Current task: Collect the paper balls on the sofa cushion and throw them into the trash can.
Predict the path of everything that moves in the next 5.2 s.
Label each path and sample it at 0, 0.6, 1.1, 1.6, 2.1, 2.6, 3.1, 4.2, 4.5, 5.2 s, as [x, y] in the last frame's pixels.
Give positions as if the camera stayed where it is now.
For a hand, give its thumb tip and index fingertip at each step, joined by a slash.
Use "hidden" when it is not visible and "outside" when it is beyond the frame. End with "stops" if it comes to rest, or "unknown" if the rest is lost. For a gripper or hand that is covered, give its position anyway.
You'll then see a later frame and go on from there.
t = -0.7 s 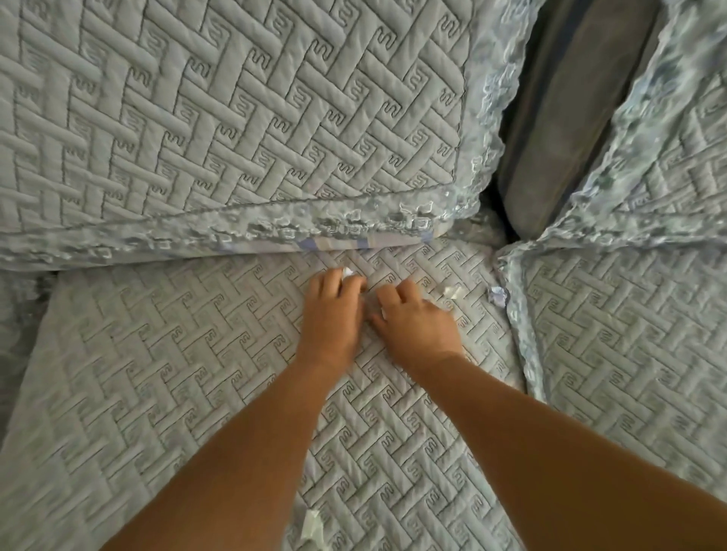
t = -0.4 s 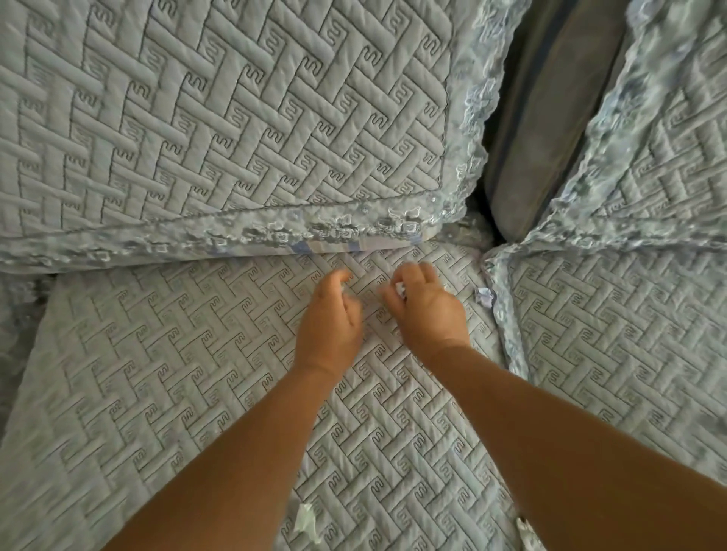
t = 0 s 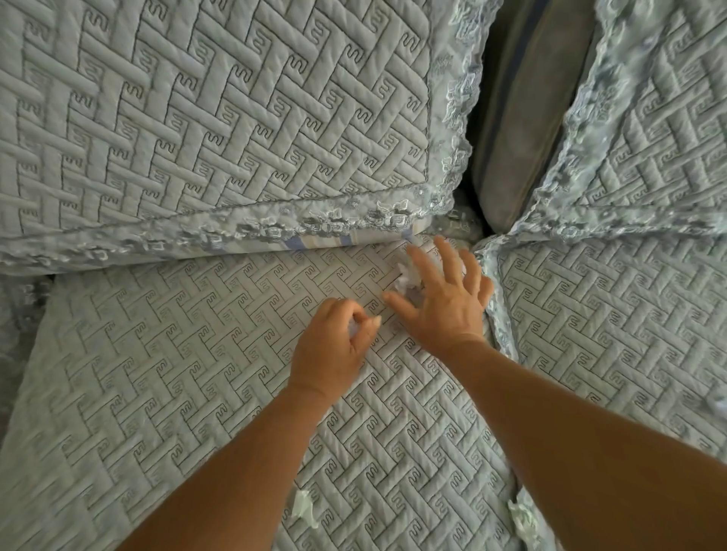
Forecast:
white paper ball: [354, 328] [323, 360] hidden hidden hidden hidden hidden hidden hidden hidden
small white paper ball: [407, 279] [376, 281] [414, 321] hidden hidden hidden hidden hidden hidden hidden
cream paper scrap: [303, 507] [303, 507] [303, 507] [327, 509] [352, 511] [453, 490] hidden hidden hidden hidden
cream paper ball: [524, 519] [524, 519] [524, 519] [503, 493] [531, 512] [555, 523] outside hidden hidden hidden
left hand: [379, 315]/[366, 321] [349, 351]/[339, 351] [343, 397]/[336, 412] [326, 514]/[317, 506] [352, 501]/[361, 494] [452, 475]/[465, 481] outside unknown
right hand: [383, 291]/[407, 247] [351, 287]/[366, 256] [405, 317]/[405, 314] [489, 488]/[492, 474] [521, 508]/[534, 487] [535, 506]/[538, 494] outside unknown

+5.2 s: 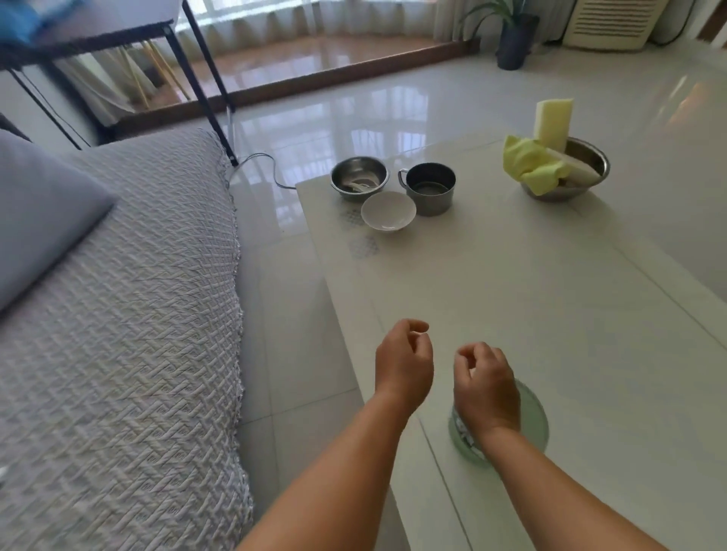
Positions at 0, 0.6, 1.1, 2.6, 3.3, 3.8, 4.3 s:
gray-white paper ball: outside outside outside hidden hidden outside [51, 463]
left hand: [419, 333]/[428, 326] outside/[1, 312] outside outside outside outside outside
right hand: [462, 353]/[457, 357] [61, 246]/[73, 257] outside outside outside [32, 548]/outside [15, 476]/[36, 466]

